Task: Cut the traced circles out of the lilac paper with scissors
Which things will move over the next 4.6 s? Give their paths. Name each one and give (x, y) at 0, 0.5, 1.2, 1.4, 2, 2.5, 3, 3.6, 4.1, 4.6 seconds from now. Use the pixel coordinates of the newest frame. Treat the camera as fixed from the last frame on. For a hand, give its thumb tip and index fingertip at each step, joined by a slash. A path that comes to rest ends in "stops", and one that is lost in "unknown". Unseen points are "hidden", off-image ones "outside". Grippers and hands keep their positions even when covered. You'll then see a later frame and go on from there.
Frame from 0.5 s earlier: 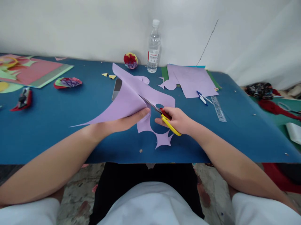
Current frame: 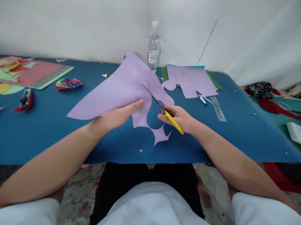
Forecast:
lilac paper sheet with circular cutouts: (127, 89) (128, 84) (129, 75) (125, 78) (125, 80) (125, 79) (125, 86) (125, 88) (126, 94) (127, 83)

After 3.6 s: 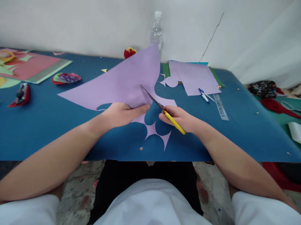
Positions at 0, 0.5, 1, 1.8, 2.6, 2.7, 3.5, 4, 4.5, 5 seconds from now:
lilac paper sheet with circular cutouts: (126, 83) (126, 90) (127, 78) (129, 80) (135, 75) (136, 75) (136, 69) (141, 67) (142, 72) (139, 74)
scissors with yellow and red handles: (163, 110) (163, 110) (168, 107) (166, 107) (166, 105) stops
left hand: (149, 107)/(140, 114) (152, 105)/(143, 105) (150, 103)/(146, 107) (146, 97)/(127, 112) (148, 96)/(147, 99) (148, 96)/(147, 98) (146, 93)/(141, 104) (144, 92)/(135, 103) (148, 95)/(140, 107) (148, 96)/(139, 109)
right hand: (156, 117)/(166, 118) (156, 117)/(165, 119) (161, 110)/(164, 115) (162, 110)/(164, 117) (162, 108)/(166, 116) (162, 108)/(166, 116) (163, 107)/(170, 115) (160, 110)/(170, 115) (164, 107)/(166, 114) (164, 106)/(167, 114)

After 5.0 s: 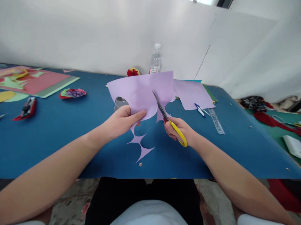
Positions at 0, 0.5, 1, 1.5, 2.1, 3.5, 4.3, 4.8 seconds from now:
lilac paper sheet with circular cutouts: (142, 93) (141, 91) (143, 90) (145, 94) (151, 93) (158, 85) (146, 95) (146, 96)
left hand: (149, 112)/(140, 123) (148, 109)/(143, 116) (146, 106)/(143, 111) (148, 110)/(145, 114) (141, 103)/(133, 103) (149, 105)/(153, 110) (150, 114)/(148, 113) (147, 110)/(147, 108)
right hand: (164, 122)/(167, 128) (163, 122)/(166, 128) (164, 122)/(168, 129) (164, 123)/(167, 131) (165, 119)/(171, 127) (162, 123)/(166, 126) (163, 129)/(169, 131) (159, 129)/(166, 130)

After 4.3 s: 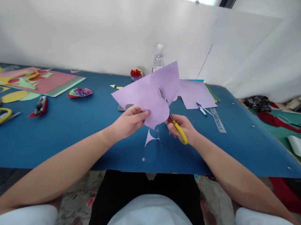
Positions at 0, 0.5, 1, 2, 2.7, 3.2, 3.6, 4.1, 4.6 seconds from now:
lilac paper sheet with circular cutouts: (150, 94) (149, 95) (143, 95) (144, 95) (149, 91) (152, 92) stops
left hand: (153, 112)/(150, 111) (150, 108)/(150, 107) (150, 106)/(149, 109) (149, 104)/(146, 106) (155, 118)/(152, 116) (150, 106)/(144, 114) (151, 109)/(142, 116) (151, 109)/(141, 118) (147, 107)/(138, 114)
right hand: (165, 126)/(170, 128) (161, 126)/(168, 127) (163, 125)/(169, 128) (164, 124)/(169, 129) (165, 119)/(169, 126) (164, 120)/(168, 127) (166, 119)/(168, 127) (164, 120)/(168, 127) (163, 122)/(170, 128)

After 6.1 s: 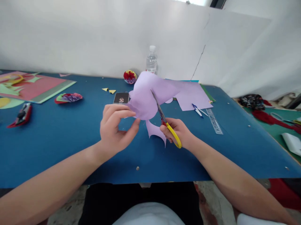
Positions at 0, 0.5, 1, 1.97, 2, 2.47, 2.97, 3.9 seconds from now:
lilac paper sheet with circular cutouts: (148, 95) (149, 97) (140, 98) (134, 102) (134, 102) (134, 101) (137, 106) (136, 103)
scissors with yellow and red handles: (165, 121) (164, 123) (162, 124) (160, 127) stops
left hand: (137, 121)/(135, 118) (150, 124)/(151, 124) (144, 114)/(139, 127) (142, 112)/(135, 123) (140, 112)/(135, 123) (138, 112)/(133, 124) (143, 117)/(136, 123) (145, 119)/(138, 127)
right hand: (155, 129)/(164, 132) (155, 130)/(162, 131) (152, 133)/(163, 133) (150, 136)/(163, 135) stops

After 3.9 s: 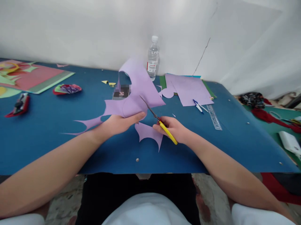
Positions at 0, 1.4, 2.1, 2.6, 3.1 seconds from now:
left hand: (145, 112)/(137, 120) (144, 108)/(137, 117) (145, 110)/(135, 120) (145, 112)/(144, 109) unknown

